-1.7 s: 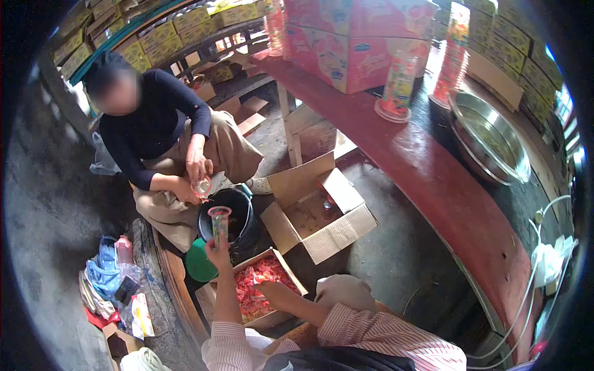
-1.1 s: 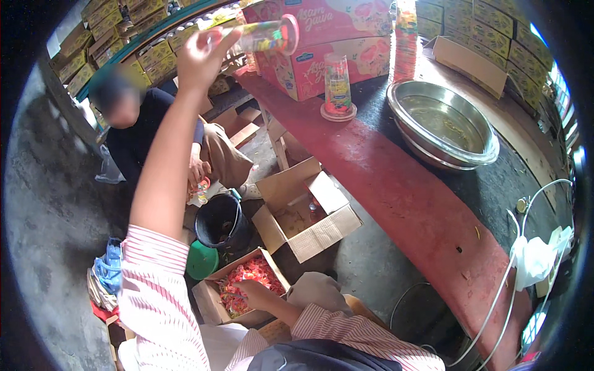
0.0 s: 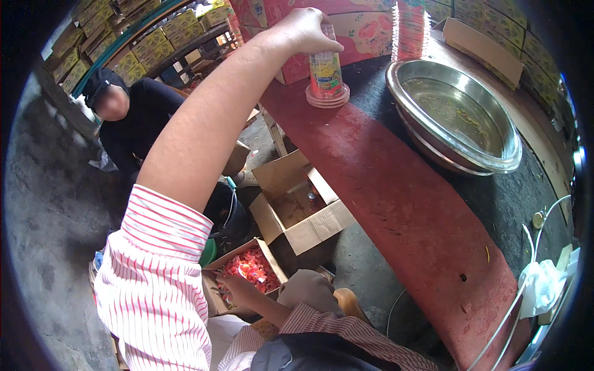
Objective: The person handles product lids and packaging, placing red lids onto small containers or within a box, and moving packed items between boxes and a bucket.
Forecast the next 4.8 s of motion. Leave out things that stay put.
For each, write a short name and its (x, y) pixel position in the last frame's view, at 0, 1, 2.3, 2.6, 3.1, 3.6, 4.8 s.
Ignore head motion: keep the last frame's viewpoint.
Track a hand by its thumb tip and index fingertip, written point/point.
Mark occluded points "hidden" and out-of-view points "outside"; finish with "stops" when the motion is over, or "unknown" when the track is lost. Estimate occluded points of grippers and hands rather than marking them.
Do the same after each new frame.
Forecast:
drink cup with red foil lid: (313, 196) (313, 196) (289, 212) (236, 243) (184, 291) (187, 282) (188, 287)
flat metal cutter blade: hidden (293, 226) (314, 233) (296, 230) (250, 273) (229, 255) (189, 280)
left hand: (340, 52)/(326, 28) (226, 210)/(217, 198) (286, 218)/(282, 221) (241, 262)/(248, 245) (202, 291)/(190, 282) (206, 277)/(192, 266) (208, 284)/(195, 270)
right hand: (227, 295)/(217, 277) (290, 236)/(304, 214) (306, 239)/(325, 220) (290, 240)/(305, 221) (249, 276)/(251, 270) (231, 264)/(230, 249) (202, 280)/(189, 280)

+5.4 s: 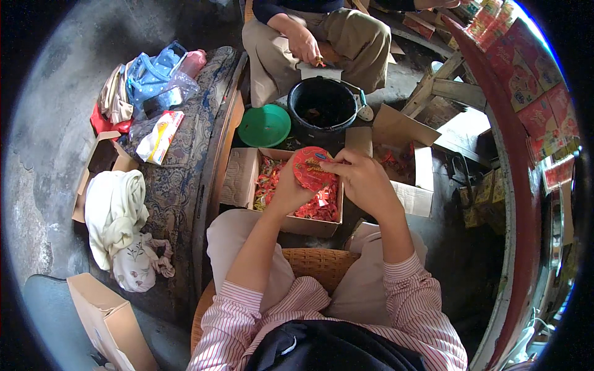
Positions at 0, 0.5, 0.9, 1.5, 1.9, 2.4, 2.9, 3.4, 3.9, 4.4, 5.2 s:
drink cup with red foil lid: (312, 170) (301, 160) (312, 166) (311, 167) (312, 168) (313, 169) (310, 167) (309, 165) (296, 161) (299, 134) (293, 120)
flat metal cutter blade: (320, 163) (343, 154) (326, 155) (320, 162) (322, 165) (323, 167) (322, 170) (323, 173) (353, 151) (370, 143) (372, 138)
left hand: (329, 181)/(320, 155) (320, 172)/(301, 143) (329, 176)/(303, 152) (329, 176)/(301, 154) unknown
right hand: (342, 174)/(326, 165) (367, 163)/(351, 152) (341, 167)/(332, 151) (333, 175)/(323, 161) (331, 174)/(321, 161) (332, 174)/(322, 162) (333, 180)/(325, 169) (337, 181)/(327, 171) (365, 164)/(364, 143) (371, 154)/(378, 140) (374, 151)/(381, 141)

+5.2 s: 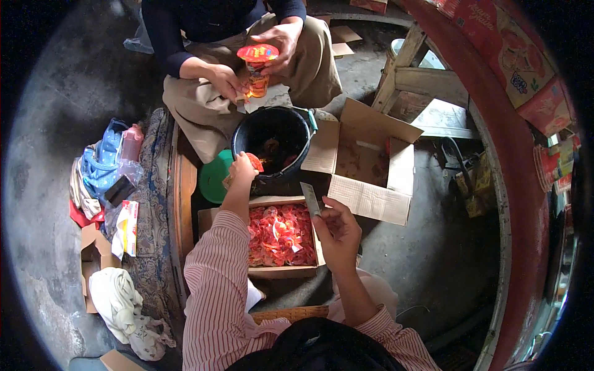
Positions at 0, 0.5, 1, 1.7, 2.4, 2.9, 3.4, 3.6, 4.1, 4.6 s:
drink cup with red foil lid: (246, 167) (248, 166) (251, 165) (251, 162) (257, 160) (252, 175) (217, 233) (208, 280) (225, 346) (227, 366)
flat metal cutter blade: (311, 200) (310, 201) (306, 202) (304, 201) (304, 199) (309, 197) (308, 243) (290, 281) (266, 367) outside
left hand: (256, 174)/(242, 155) (256, 158)/(253, 155) (255, 159)/(249, 154) (253, 174)/(248, 164) (259, 168)/(256, 154) (263, 184)/(245, 172) (235, 247)/(209, 219) (231, 293)/(200, 273) (260, 361)/(216, 328) outside/(216, 355)
right hand: (315, 218)/(324, 200) (314, 218)/(323, 200) (310, 221)/(319, 201) (308, 219)/(317, 201) (309, 219)/(318, 199) (312, 214)/(321, 196) (307, 256)/(311, 241) (290, 292)/(294, 280) (273, 370)/outside outside

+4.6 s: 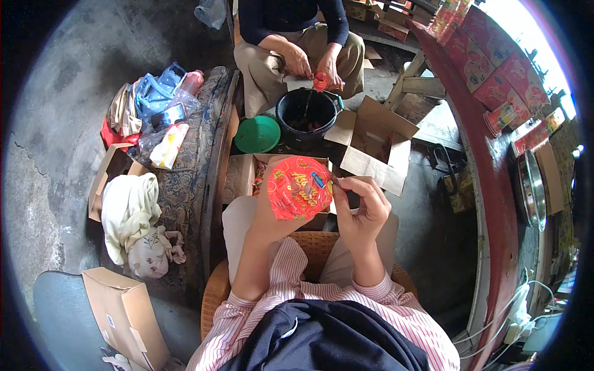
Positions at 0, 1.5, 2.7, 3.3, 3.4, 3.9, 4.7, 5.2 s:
flat metal cutter blade: (335, 180) (331, 188) (317, 185) (319, 172) (321, 172) (328, 181) (324, 167) (325, 180)
left hand: (323, 206)/(303, 164) (305, 208)/(303, 172) (315, 204)/(307, 178) (311, 212)/(305, 185) (312, 215)/(305, 186) (307, 210)/(304, 188) (314, 216)/(308, 189) (312, 213)/(308, 188)
right hand: (336, 187)/(340, 181) (333, 202)/(342, 197) (321, 200)/(326, 195) (323, 188)/(327, 184) (325, 188)/(329, 181) (322, 197)/(329, 192) (326, 187)/(330, 178) (325, 200)/(332, 192)

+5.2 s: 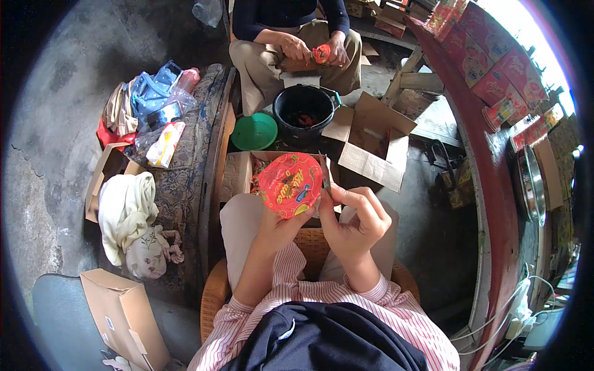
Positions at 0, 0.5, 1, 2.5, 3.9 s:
drink cup with red foil lid: (291, 185) (292, 180) (291, 184) (283, 183) (279, 133)
flat metal cutter blade: (326, 174) (329, 176) (325, 173) (316, 170) (298, 126)
left hand: (312, 209)/(308, 184) (312, 200)/(308, 178) (314, 205)/(311, 183) (305, 202)/(300, 180) (286, 148)/(285, 118)
right hand: (326, 195)/(332, 187) (328, 195)/(337, 189) (325, 193)/(332, 186) (318, 188)/(324, 180) (302, 137)/(303, 133)

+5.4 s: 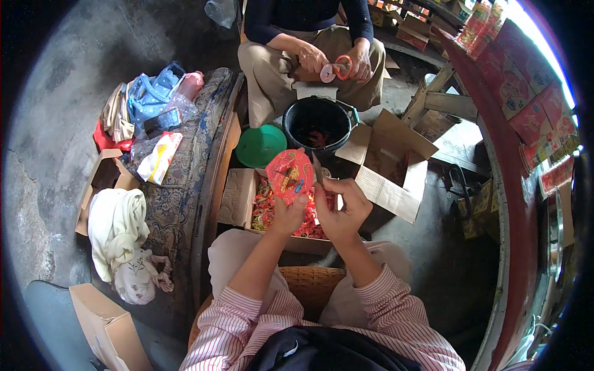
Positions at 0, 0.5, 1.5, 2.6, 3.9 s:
left hand: (305, 196)/(296, 154) (309, 197)/(302, 159) (307, 194)/(303, 166) (308, 195)/(302, 171) (302, 190)/(304, 170)

